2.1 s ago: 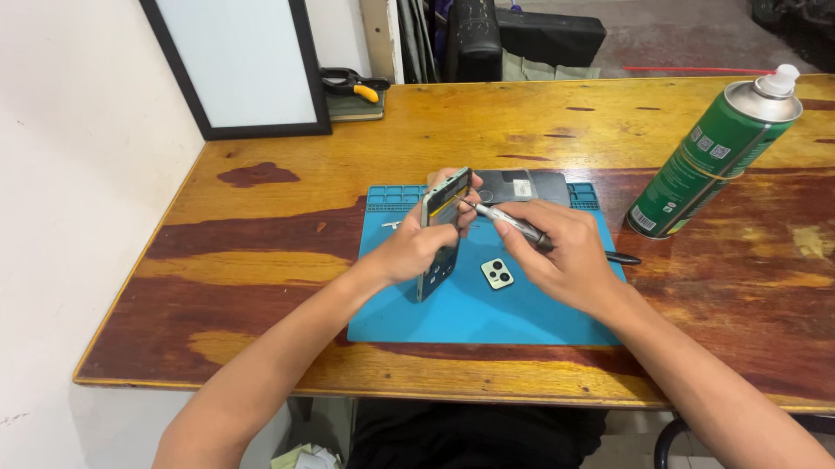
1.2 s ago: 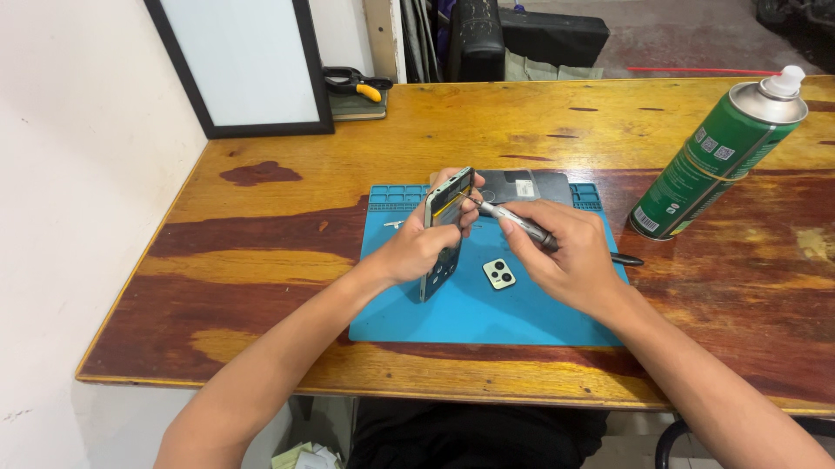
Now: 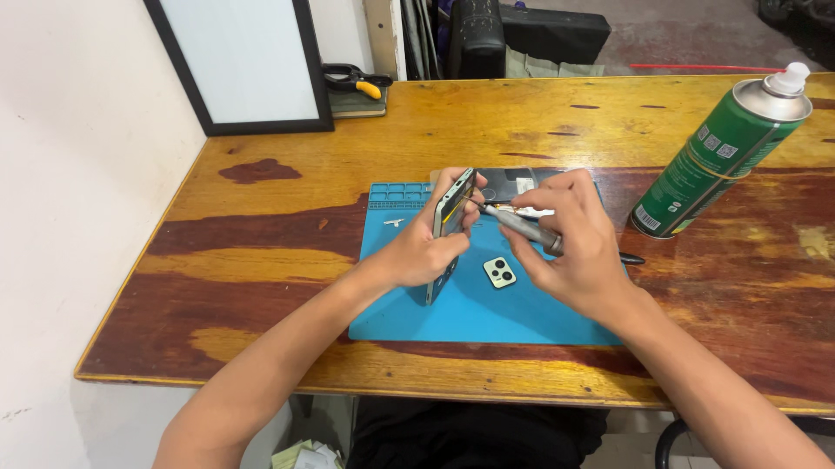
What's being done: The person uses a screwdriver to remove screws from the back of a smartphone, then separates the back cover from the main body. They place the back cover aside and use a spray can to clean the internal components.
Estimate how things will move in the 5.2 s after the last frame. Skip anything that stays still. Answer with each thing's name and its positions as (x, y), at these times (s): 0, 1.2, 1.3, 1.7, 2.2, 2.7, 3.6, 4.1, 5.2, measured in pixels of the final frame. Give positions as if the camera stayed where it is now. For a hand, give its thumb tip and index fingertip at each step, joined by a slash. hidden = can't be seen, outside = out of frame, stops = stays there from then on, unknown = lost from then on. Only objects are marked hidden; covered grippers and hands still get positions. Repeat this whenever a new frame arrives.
left hand: (466, 240)/(482, 184) (463, 238)/(481, 185) (467, 240)/(485, 186) (466, 245)/(486, 189) (467, 251)/(493, 191) stops
right hand: (508, 229)/(521, 197) (504, 234)/(517, 199) (500, 252)/(520, 201) (505, 258)/(526, 201) (520, 219)/(526, 190) (516, 235)/(518, 218) (527, 227)/(531, 218) (510, 235)/(536, 223) (518, 243)/(552, 209)

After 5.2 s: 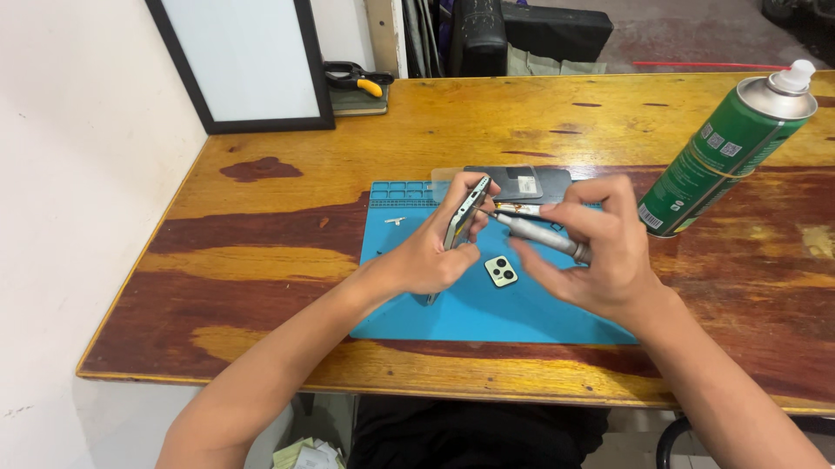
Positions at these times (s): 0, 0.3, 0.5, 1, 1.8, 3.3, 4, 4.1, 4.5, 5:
silver precision screwdriver: (535, 233) (537, 233) (535, 233) (535, 232) (536, 231) (531, 238) (533, 248) (534, 247) (536, 250) (529, 262)
right hand: (520, 242)/(555, 208) (520, 239)/(558, 191) (517, 247)/(550, 189) (516, 254)/(544, 193) (522, 230)/(541, 185) (517, 238)/(538, 204) (512, 249)/(551, 226) (512, 247)/(549, 228) (515, 246)/(552, 232) (520, 262)/(529, 276)

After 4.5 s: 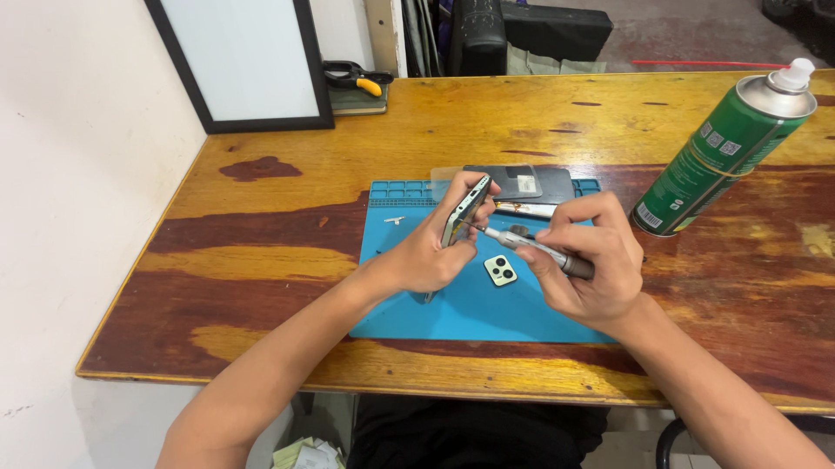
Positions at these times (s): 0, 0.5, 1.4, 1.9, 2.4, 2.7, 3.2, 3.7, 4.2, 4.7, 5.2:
right hand: (514, 245)/(551, 231) (518, 261)/(527, 275) (513, 245)/(525, 231) (498, 270)/(528, 257) (503, 257)/(536, 231) (511, 267)/(535, 237) (505, 250)/(528, 220) (511, 244)/(522, 237) stops

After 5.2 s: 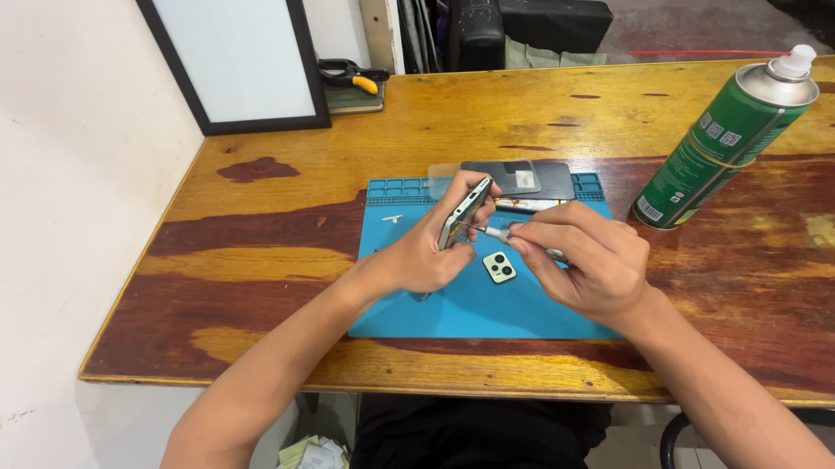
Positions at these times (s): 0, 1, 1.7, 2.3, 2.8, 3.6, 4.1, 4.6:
opened smartphone: (450, 234) (450, 234) (449, 232) (450, 233) (439, 224) (423, 213) (419, 211) (425, 253)
silver precision screwdriver: (528, 244) (527, 245) (521, 251) (524, 248) (534, 230) (533, 220) (526, 227) (545, 211)
left hand: (469, 250)/(497, 193) (469, 249)/(498, 191) (466, 248)/(492, 190) (467, 249)/(495, 190) (446, 231)/(479, 180) (414, 218)/(464, 172) (415, 206)/(446, 158) (464, 280)/(466, 231)
right hand: (512, 236)/(522, 228) (509, 239)/(520, 228) (501, 254)/(517, 220) (500, 273)/(527, 223) (513, 230)/(526, 210) (518, 222)/(518, 204) (511, 230)/(505, 217) (525, 207)/(522, 193)

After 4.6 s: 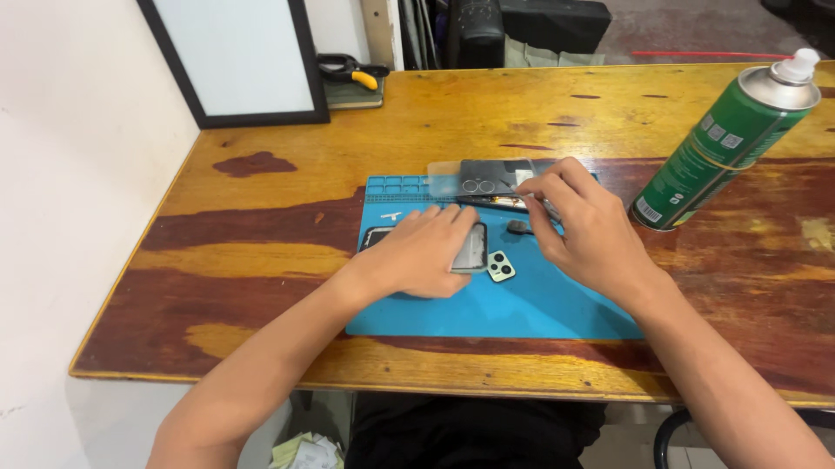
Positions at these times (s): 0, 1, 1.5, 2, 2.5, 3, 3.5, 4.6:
opened smartphone: (424, 249) (413, 211) (415, 223) (418, 242) (417, 223) (396, 206) (418, 232) (429, 238)
silver precision screwdriver: (548, 208) (538, 208) (546, 198) (521, 192) (522, 197) (522, 204) (525, 235) (516, 278)
left hand: (463, 276)/(466, 227) (393, 211)/(453, 163) (441, 250)/(457, 190) (443, 268)/(457, 220) (452, 242)/(466, 187) (397, 219)/(451, 182) (440, 256)/(455, 207) (454, 247)/(484, 213)
right hand: (527, 204)/(525, 190) (524, 212)/(514, 196) (535, 200)/(533, 174) (481, 236)/(530, 209) (484, 220)/(525, 217) (503, 208)/(524, 221) (505, 237)/(485, 199) (491, 244)/(492, 227)

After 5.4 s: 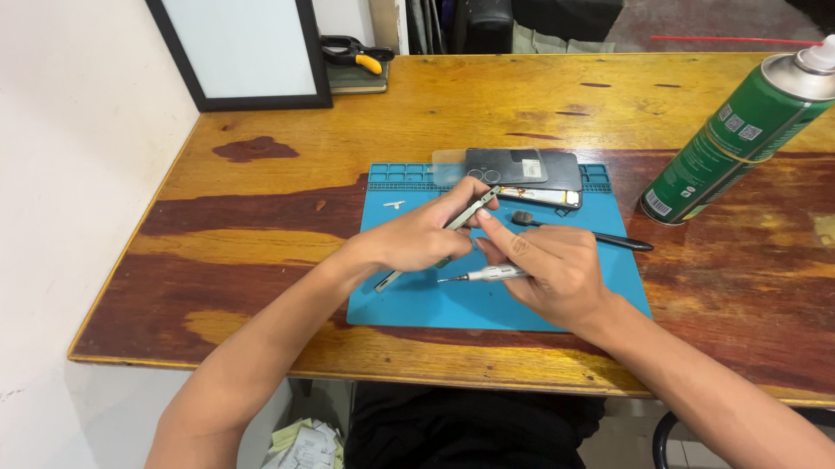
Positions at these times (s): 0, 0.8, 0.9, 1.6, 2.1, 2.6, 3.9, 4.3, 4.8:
opened smartphone: (437, 237) (442, 243) (441, 242) (383, 178) (386, 180) (389, 180) (409, 192) (408, 192) (417, 197)
silver precision screwdriver: (496, 274) (521, 251) (523, 250) (485, 271) (488, 267) (482, 275) (472, 269) (474, 267) (467, 291)
left hand: (462, 248)/(493, 209) (484, 254)/(488, 208) (485, 256)/(487, 209) (352, 156)/(402, 114) (349, 161)/(407, 110) (356, 159)/(406, 116) (393, 172)/(430, 131) (392, 172)/(429, 131) (411, 178)/(435, 136)
right hand: (478, 249)/(478, 214) (490, 236)/(503, 221) (492, 238)/(504, 221) (486, 286)/(474, 266) (488, 279)/(480, 267) (470, 291)/(462, 271) (466, 285)/(459, 261) (464, 283)/(461, 258) (462, 301)/(441, 272)

